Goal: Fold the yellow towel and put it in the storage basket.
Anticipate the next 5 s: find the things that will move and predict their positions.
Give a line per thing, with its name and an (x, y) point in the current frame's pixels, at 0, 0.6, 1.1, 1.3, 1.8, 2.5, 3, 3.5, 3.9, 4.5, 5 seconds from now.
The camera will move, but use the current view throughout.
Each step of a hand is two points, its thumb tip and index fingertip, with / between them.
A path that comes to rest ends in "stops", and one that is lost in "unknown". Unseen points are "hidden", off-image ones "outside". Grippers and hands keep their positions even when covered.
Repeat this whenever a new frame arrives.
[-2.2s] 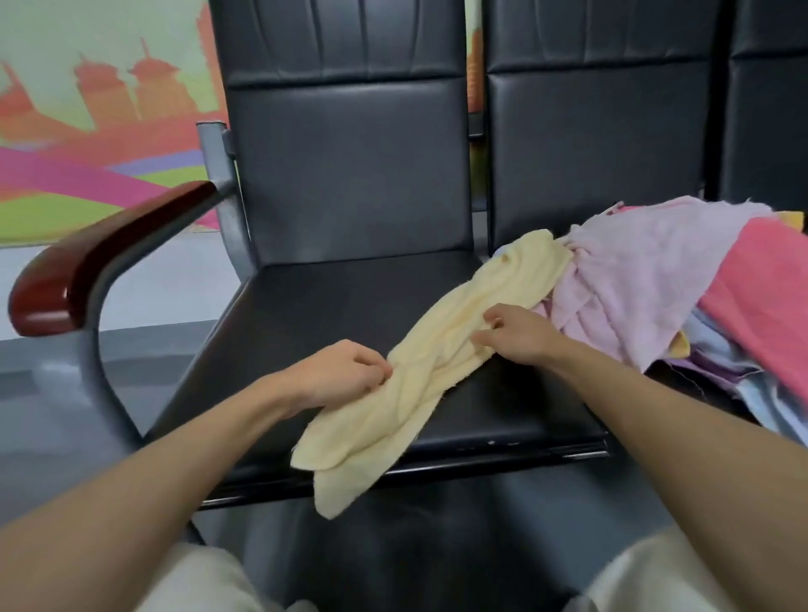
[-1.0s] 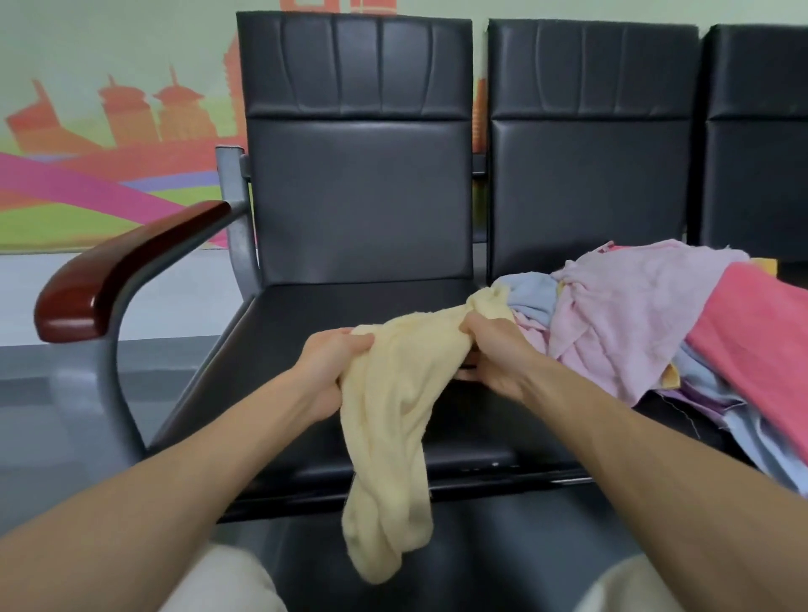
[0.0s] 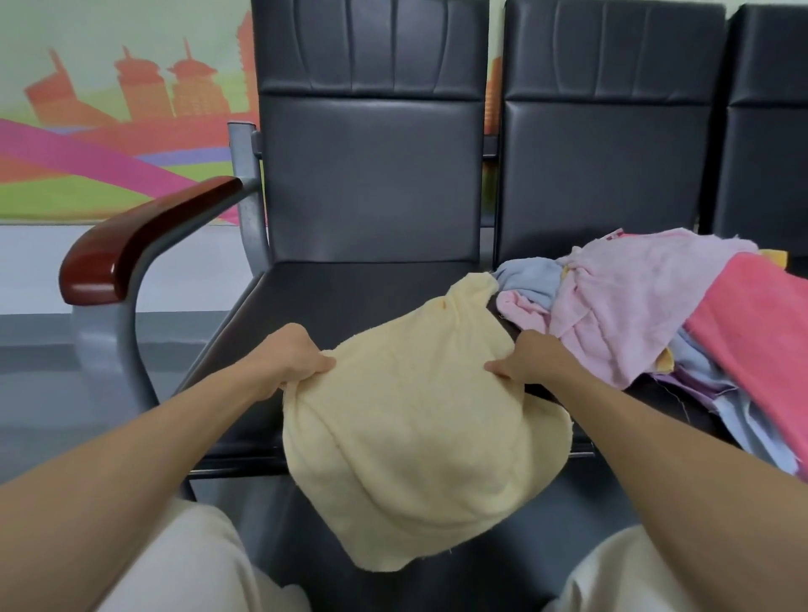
pale yellow towel: (423, 423) (422, 429) (417, 475) (424, 483) (391, 500) (410, 439) (424, 451) (411, 453) (404, 446) (397, 398) (400, 380)
left hand: (328, 360)/(315, 376) (310, 298)/(312, 289) (284, 346)/(318, 340) (260, 278)/(294, 270) (152, 206)/(154, 217) (174, 255)/(217, 249) (247, 257)/(251, 249) (220, 253)/(216, 264) (229, 301)/(224, 306) (277, 278)/(283, 277) (324, 288)/(328, 272)
right hand: (489, 365)/(519, 368) (567, 307)/(568, 280) (546, 314)/(527, 298) (574, 262)/(564, 234) (631, 226)/(619, 178) (582, 239)/(591, 235) (595, 280)/(589, 253) (582, 289)/(580, 284) (585, 286)/(587, 306) (498, 277)/(482, 281) (464, 290)/(461, 268)

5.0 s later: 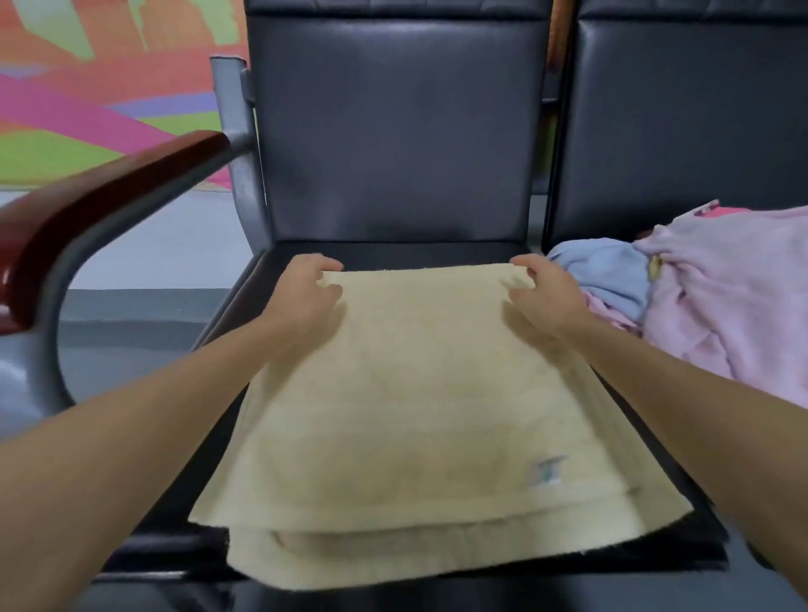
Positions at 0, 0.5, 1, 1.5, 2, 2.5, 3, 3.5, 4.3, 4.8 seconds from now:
pale yellow towel: (432, 410) (426, 426) (423, 433) (432, 430) (437, 468) (430, 451) (429, 427) (436, 478) (444, 387) (439, 375)
left hand: (333, 286)/(339, 263) (335, 507)/(304, 467) (286, 460)/(296, 450) (334, 513)/(335, 480) (330, 602)/(318, 576) (339, 577)/(351, 539) (343, 527)/(307, 508) (242, 509)/(215, 497) (300, 276)/(310, 283) (310, 299)/(305, 277)
right hand: (519, 289)/(515, 258) (506, 451)/(526, 450) (558, 486)/(554, 477) (587, 478)/(581, 471) (647, 566)/(658, 558) (629, 529)/(632, 516) (643, 423)/(643, 436) (627, 463)/(645, 494) (595, 308)/(604, 326) (564, 313)/(559, 301)

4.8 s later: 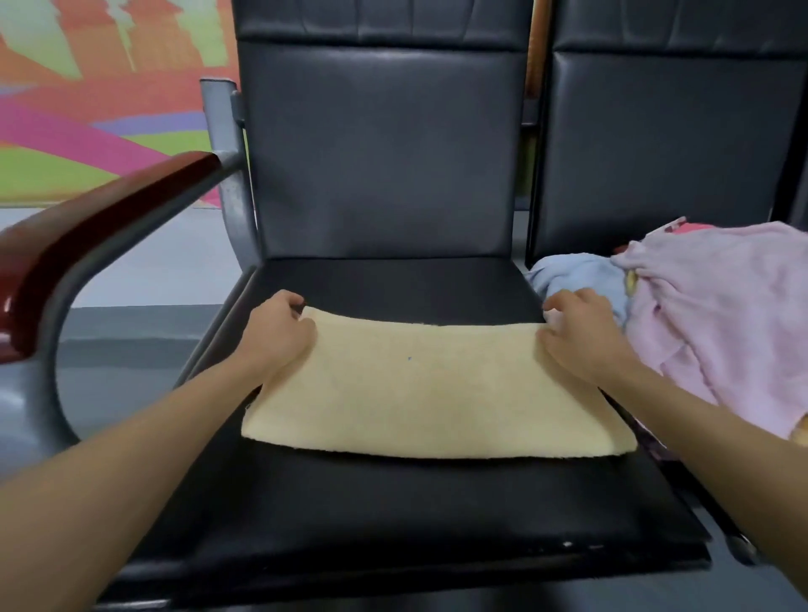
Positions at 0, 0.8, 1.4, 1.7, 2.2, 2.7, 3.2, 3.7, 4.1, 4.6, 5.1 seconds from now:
pale yellow towel: (432, 389) (428, 505) (555, 498) (578, 507) (514, 527) (486, 518) (506, 552) (471, 450) (495, 490) outside hidden
left hand: (305, 317)/(298, 295) (288, 348)/(295, 348) (559, 399)/(546, 394) (485, 370)/(510, 374) (447, 462)/(449, 437) (375, 476)/(401, 434) (399, 393)/(401, 390) (400, 388)/(343, 387) (415, 400)/(393, 381) (283, 299)/(278, 298) unknown
right hand: (549, 325)/(544, 314) (496, 378)/(486, 372) (623, 379)/(610, 386) (580, 414)/(569, 422) (510, 422)/(526, 442) (507, 570)/(489, 477) (545, 448)/(537, 443) (513, 409)/(502, 400) (521, 464)/(529, 458) (467, 407)/(427, 379) outside

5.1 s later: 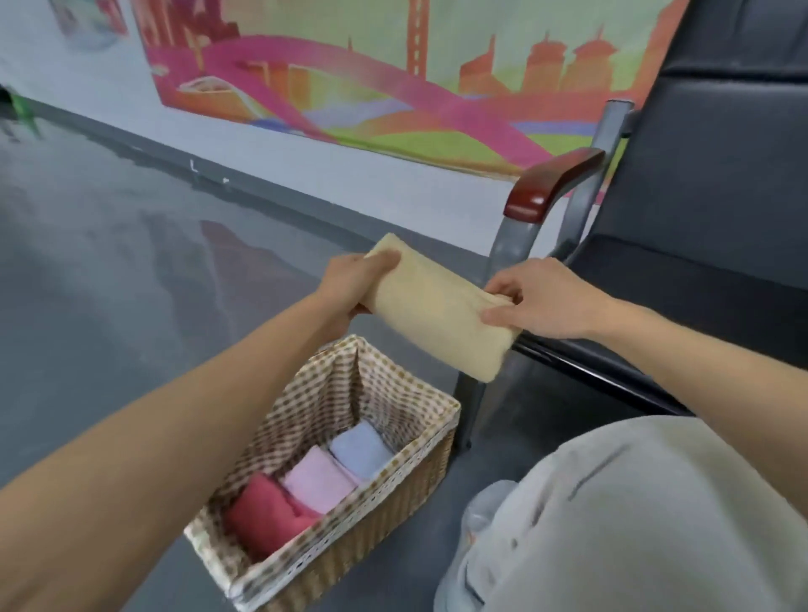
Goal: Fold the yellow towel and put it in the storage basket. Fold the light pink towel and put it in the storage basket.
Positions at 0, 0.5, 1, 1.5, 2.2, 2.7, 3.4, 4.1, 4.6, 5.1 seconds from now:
pale yellow towel: (439, 308) (358, 425) (367, 451) (365, 439) hidden hidden hidden hidden hidden hidden
light pink towel: outside outside outside outside outside outside outside outside (798, 412) (798, 419)
left hand: (398, 256)/(391, 263) (335, 414)/(331, 419) (358, 429)/(345, 426) (466, 328)/(475, 321) outside outside (663, 287)/(666, 288) (721, 344)/(734, 351) (727, 356)/(719, 354) (682, 331)/(700, 324)
right hand: (478, 315)/(483, 310) (385, 417)/(390, 411) (390, 439)/(392, 440) (521, 346)/(517, 355) outside outside (805, 377)/(788, 369) outside outside outside

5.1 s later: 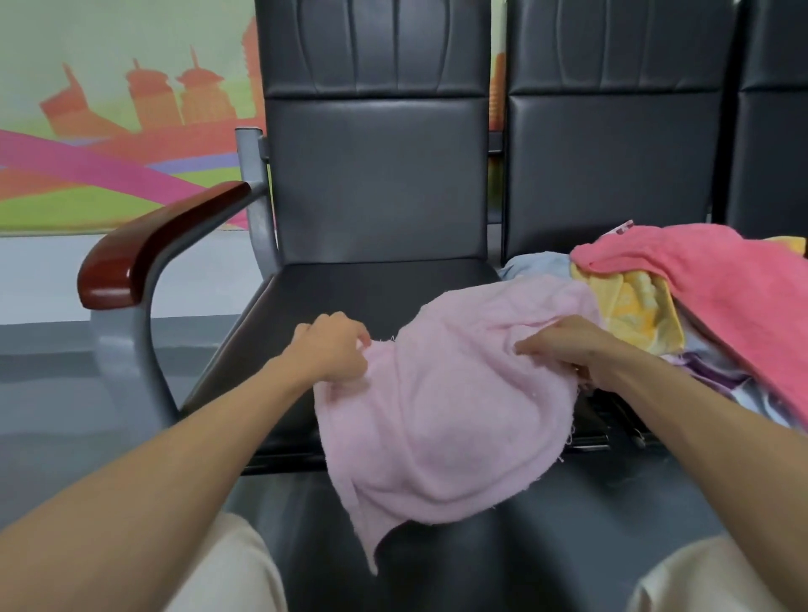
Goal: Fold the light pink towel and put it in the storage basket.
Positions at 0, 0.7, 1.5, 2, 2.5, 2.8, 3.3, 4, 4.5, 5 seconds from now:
light pink towel: (454, 397) (465, 399) (431, 429) (409, 442) (417, 437) (412, 488) (389, 431) (426, 508) (421, 429) (413, 400)
left hand: (352, 355)/(370, 337) (417, 321)/(421, 315) (356, 304)/(370, 310) (264, 291)/(265, 296) (214, 270)/(198, 265) (229, 275)/(222, 268) (208, 295)/(215, 314) (259, 324)/(252, 324) (277, 301)/(284, 308) (308, 286)/(307, 291)
right hand: (516, 348)/(528, 346) (565, 328)/(555, 313) (539, 315)/(547, 317) (566, 345)/(543, 328) (589, 237)/(594, 250) (569, 335)/(562, 291) (569, 291)/(600, 323) (567, 300)/(572, 307) (545, 297)/(534, 296) (493, 276)/(488, 286)

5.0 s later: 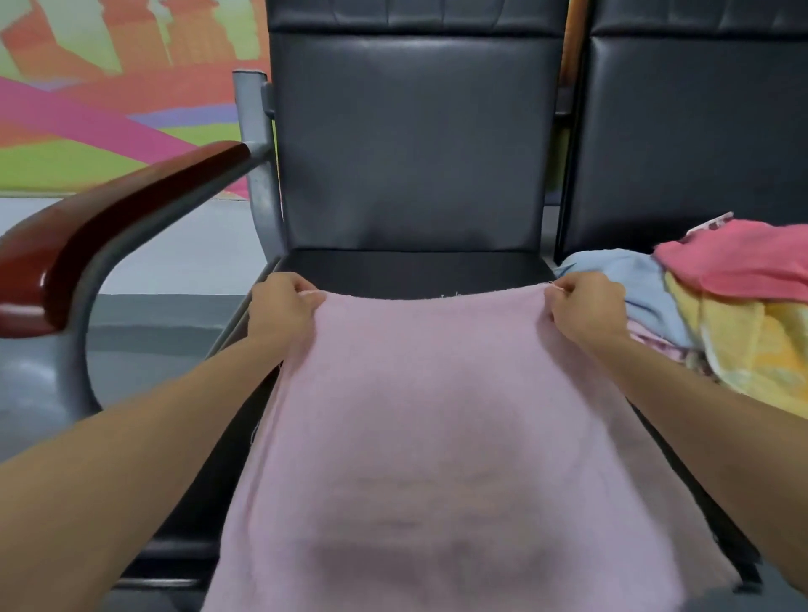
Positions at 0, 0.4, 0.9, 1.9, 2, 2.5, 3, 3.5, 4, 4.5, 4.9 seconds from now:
light pink towel: (448, 448) (443, 412) (457, 420) (445, 402) (443, 402) (455, 432) (435, 448) (432, 400) (412, 399) (440, 436) (529, 446)
left hand: (317, 287)/(316, 293) (323, 301)/(319, 281) (425, 605)/(414, 527) (342, 444)/(281, 450) (312, 435)/(264, 440) (260, 404)/(274, 410) (242, 335)/(255, 340) (286, 313)/(297, 324) (302, 370)/(248, 350) (321, 330)/(330, 333) (538, 318)/(528, 309)
right hand: (561, 287)/(551, 299) (531, 309)/(527, 283) (612, 523)/(618, 481) (581, 397)/(619, 413) (584, 402)/(623, 420) (635, 446)/(622, 460) (568, 407)/(587, 409) (528, 347)/(540, 342) (481, 406)/(474, 382) (503, 415)/(500, 410) (655, 353)/(650, 357)

